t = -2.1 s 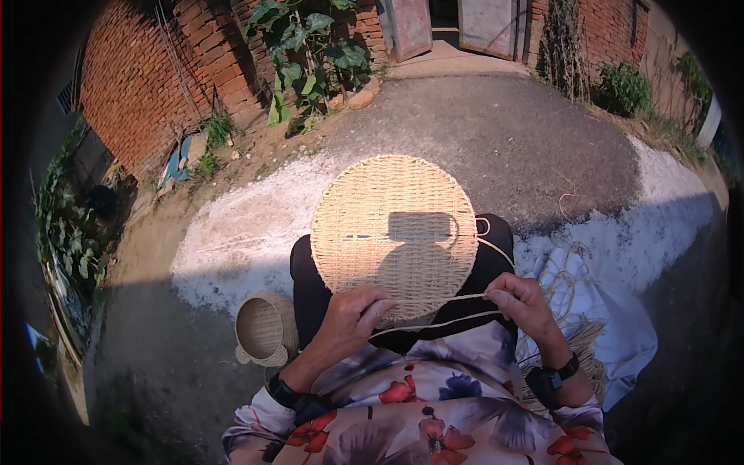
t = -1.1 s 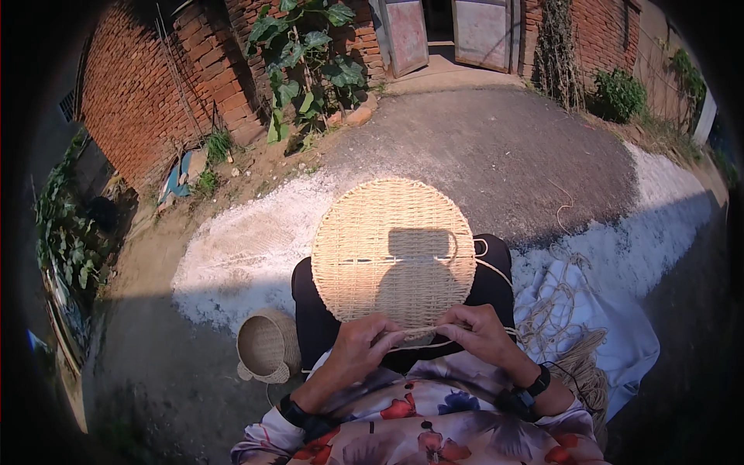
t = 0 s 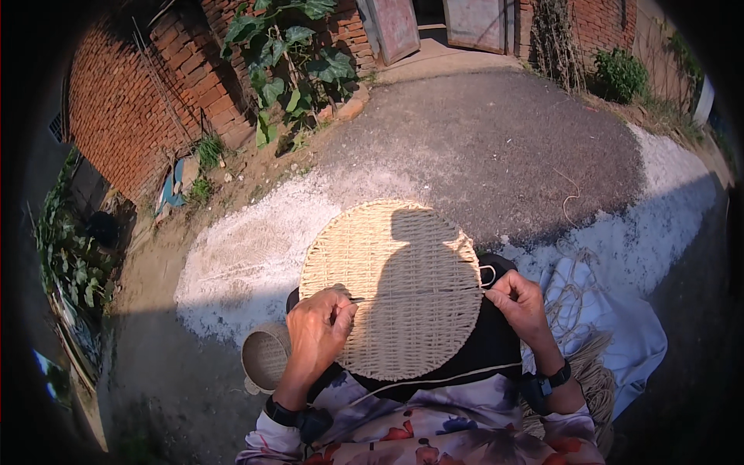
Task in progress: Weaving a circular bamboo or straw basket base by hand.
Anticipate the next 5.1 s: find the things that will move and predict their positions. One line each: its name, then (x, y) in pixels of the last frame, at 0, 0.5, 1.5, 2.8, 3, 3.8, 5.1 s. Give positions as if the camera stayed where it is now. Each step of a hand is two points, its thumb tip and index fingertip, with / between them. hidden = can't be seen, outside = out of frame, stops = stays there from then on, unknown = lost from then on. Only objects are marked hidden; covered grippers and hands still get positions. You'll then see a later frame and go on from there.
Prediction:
long straw weaving cord: (424, 292) (430, 347) (468, 291) (466, 292) (468, 291) (454, 288) (495, 288)
left hand: (350, 310)/(342, 313) (415, 350)/(407, 347) (437, 303)/(443, 292) (441, 305)/(446, 297) (442, 305)/(447, 297) (443, 306)/(446, 297) (435, 301)/(439, 293)
right hand: (490, 293)/(500, 299) (440, 355)/(442, 337) (477, 295)/(480, 290) (475, 295)/(482, 288) (475, 297)/(480, 287) (466, 291)/(466, 281) (506, 244)/(495, 235)

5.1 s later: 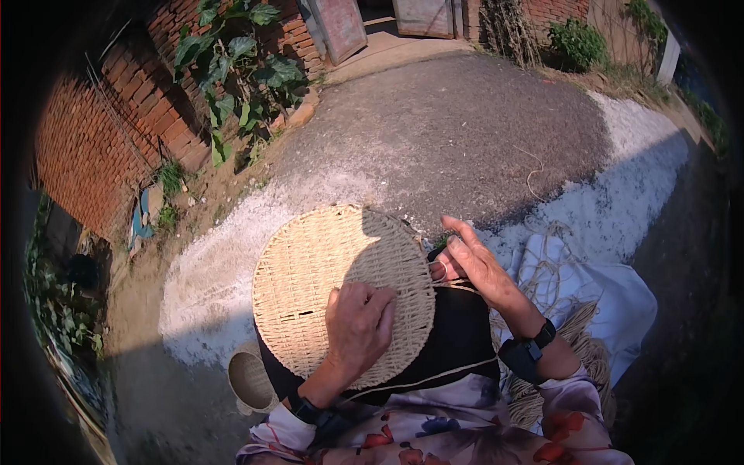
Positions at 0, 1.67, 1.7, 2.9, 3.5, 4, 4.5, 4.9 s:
large round woven straw basket: (343, 296) (347, 295) (347, 295) (333, 300) stops
long straw weaving cord: (451, 284) (452, 283) (453, 283) (439, 284) (437, 284) (430, 286) stops
left hand: (388, 306)/(390, 298) (390, 311)/(392, 306) (390, 310)/(392, 306) (372, 307)/(374, 305) stops
right hand: (453, 237)/(445, 228) (444, 284)/(439, 334) (443, 284)/(438, 335) (424, 274)/(394, 312) (424, 277)/(395, 310) (427, 283)/(436, 323) (416, 302)/(432, 315) (412, 307)/(429, 318)

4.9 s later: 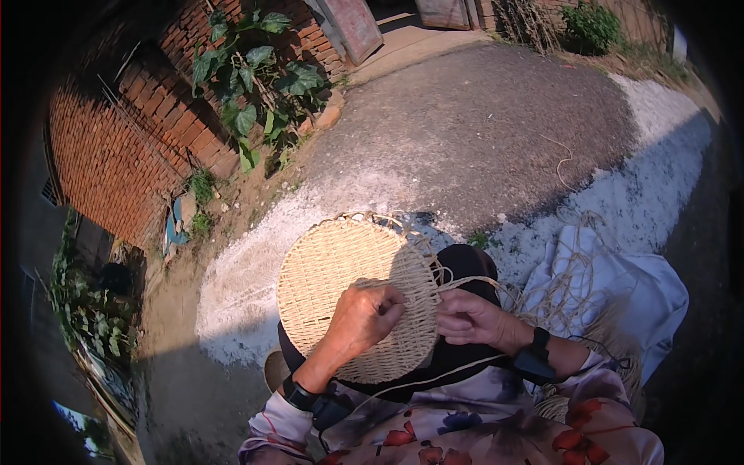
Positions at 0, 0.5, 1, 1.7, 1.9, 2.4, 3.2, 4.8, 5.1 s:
large round woven straw basket: (358, 301) (360, 301) (345, 312) (346, 306) (346, 305) (348, 304) (353, 303) (373, 288) (369, 291)
long straw weaving cord: (456, 282) (455, 282) (351, 389) (406, 305) (404, 306) (404, 295) (392, 299) (400, 299) (389, 302)
left hand: (401, 307)/(398, 303) (307, 305)/(307, 308) (334, 389)/(329, 394) (370, 314)/(367, 303) (372, 313)/(369, 307) (375, 312)/(372, 306) (377, 310)/(377, 304) (386, 306)/(382, 297) (371, 299)/(371, 299)
right hand: (440, 304)/(457, 315) (466, 317)/(451, 303) (369, 395)/(349, 379) (412, 308)/(414, 304) (411, 303)/(412, 301) (406, 299)/(408, 298) (400, 303)/(401, 300) (405, 283)/(405, 296) (394, 286)/(396, 297)

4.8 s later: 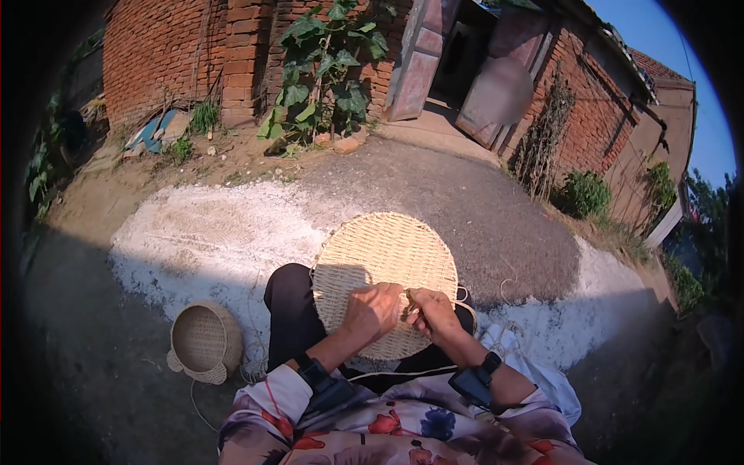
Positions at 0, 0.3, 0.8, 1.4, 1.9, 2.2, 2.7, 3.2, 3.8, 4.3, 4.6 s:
long straw weaving cord: (406, 301) (401, 298) (403, 305) (397, 292) (383, 289) (395, 292) (401, 297) (399, 298) (402, 296) (386, 293) (383, 290)
left hand: (395, 301)/(396, 292) (391, 290)/(391, 289) (389, 294)/(390, 291) (332, 263)/(332, 259) (360, 278)/(361, 270) (352, 280)/(350, 276) (353, 292)/(356, 281) (351, 294)/(350, 282) (322, 290)/(323, 278) (354, 296)/(360, 285) (355, 299)/(366, 285)
right hand: (414, 292)/(406, 302) (411, 288)/(404, 298) (411, 291)/(403, 308) (439, 285)/(432, 285) (392, 281)/(385, 280) (421, 295)/(414, 296) (422, 297)/(414, 299) (419, 298)/(411, 302) (419, 298)/(412, 302) (390, 299)/(395, 305) (393, 293)/(395, 293)

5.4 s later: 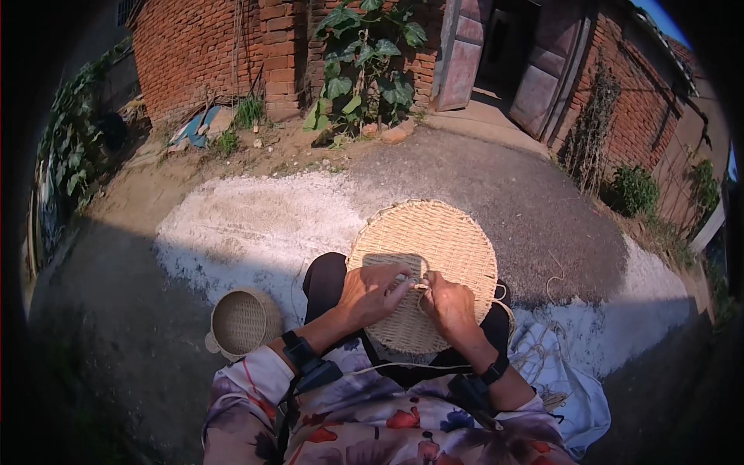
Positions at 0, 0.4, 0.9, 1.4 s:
long straw weaving cord: (420, 285) (409, 292) (404, 291) (425, 288)
left hand: (406, 286)/(409, 276) (406, 288)/(400, 284) (405, 290)/(399, 288) (402, 283)/(399, 277)
right hand: (423, 291)/(430, 285) (410, 296)/(415, 290) (399, 295)/(407, 290) (435, 291)/(441, 298)

